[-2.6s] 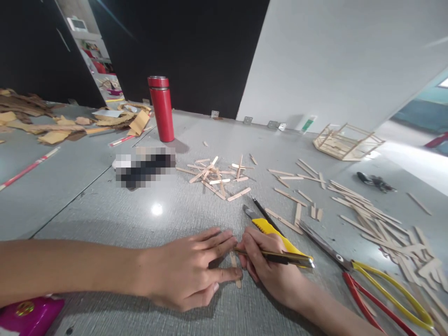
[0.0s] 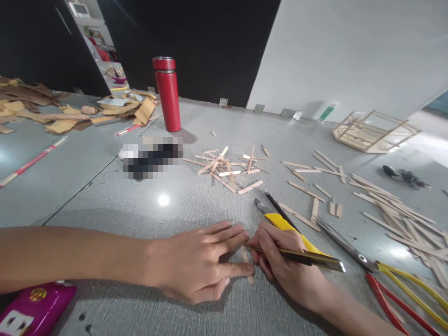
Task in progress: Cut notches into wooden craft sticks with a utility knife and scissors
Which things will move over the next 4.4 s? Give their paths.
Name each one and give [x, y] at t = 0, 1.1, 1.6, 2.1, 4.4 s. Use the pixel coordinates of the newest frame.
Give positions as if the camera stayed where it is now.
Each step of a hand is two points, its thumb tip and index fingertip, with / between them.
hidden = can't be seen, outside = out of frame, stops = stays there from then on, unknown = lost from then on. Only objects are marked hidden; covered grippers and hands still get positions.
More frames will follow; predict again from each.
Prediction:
slim gold utility knife: [302, 257] [299, 255] [301, 256] [302, 259] outside
notched wooden craft stick: [248, 263] [248, 264] [248, 264] [248, 264] [261, 278]
left hand: [230, 283]/[256, 269] [230, 283]/[255, 268] [230, 283]/[256, 269] [229, 283]/[255, 269] [255, 263]/[268, 286]
right hand: [254, 229]/[264, 258] [250, 236]/[264, 258] [253, 230]/[265, 259] [252, 230]/[263, 258] [285, 281]/[299, 331]

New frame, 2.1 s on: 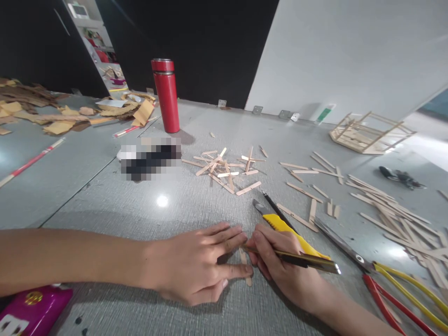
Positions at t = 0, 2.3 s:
slim gold utility knife: [300, 259] outside
notched wooden craft stick: [246, 265] [258, 280]
left hand: [227, 285]/[253, 271] [252, 265]/[265, 288]
right hand: [250, 231]/[261, 259] [282, 282]/[296, 332]

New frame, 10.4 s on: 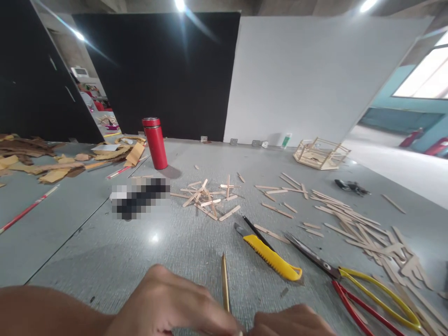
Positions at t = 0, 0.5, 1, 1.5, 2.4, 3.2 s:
notched wooden craft stick: hidden hidden [218, 242] [206, 288] stops

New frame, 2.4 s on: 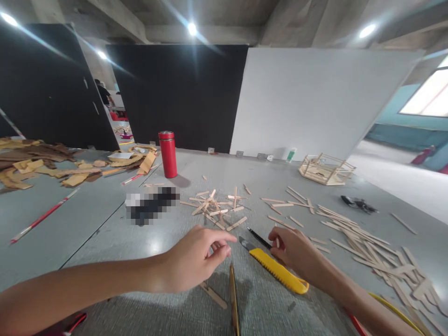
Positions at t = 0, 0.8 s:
black pen: [261, 239] [267, 252]

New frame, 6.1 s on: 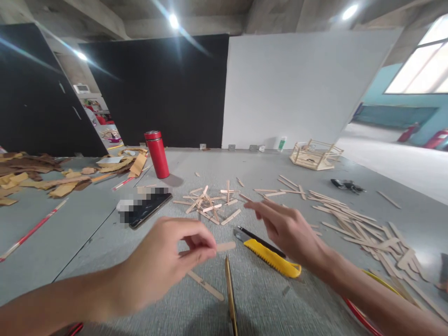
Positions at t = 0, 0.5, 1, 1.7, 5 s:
notched wooden craft stick: [206, 286] [206, 286] [206, 286] [206, 286] [204, 275]
wooden craft stick: [223, 247] [213, 280] [231, 250] [224, 281] [215, 324]
wooden craft stick: [231, 217] [231, 217] [259, 237] [234, 248] [231, 277]
left hand: [217, 255]/[214, 262] [216, 272]/[224, 267] [227, 238]/[232, 251] [216, 273]/[215, 289] [189, 265]/[203, 258]
right hand: [266, 215]/[244, 215] [244, 211]/[236, 216] [241, 254]/[237, 241] [236, 289]/[229, 280] unknown

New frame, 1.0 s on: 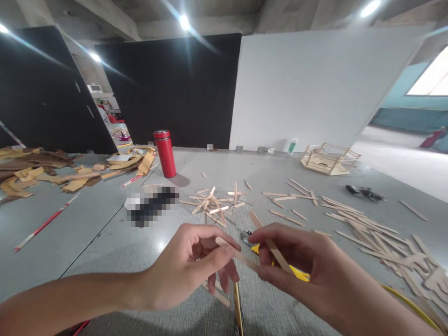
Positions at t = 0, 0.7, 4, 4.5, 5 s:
notched wooden craft stick: [218, 295] [218, 295] [212, 280] [209, 263] [208, 262]
wooden craft stick: [239, 256] [230, 286] [221, 331] stops
wooden craft stick: [270, 244] [241, 253] [240, 284] stops
left hand: [239, 243]/[242, 257] [224, 278]/[222, 296] [195, 267]/[209, 261] [198, 259]/[204, 255] [201, 262]/[203, 253]
right hand: [252, 261]/[247, 247] [245, 297]/[237, 287] unknown

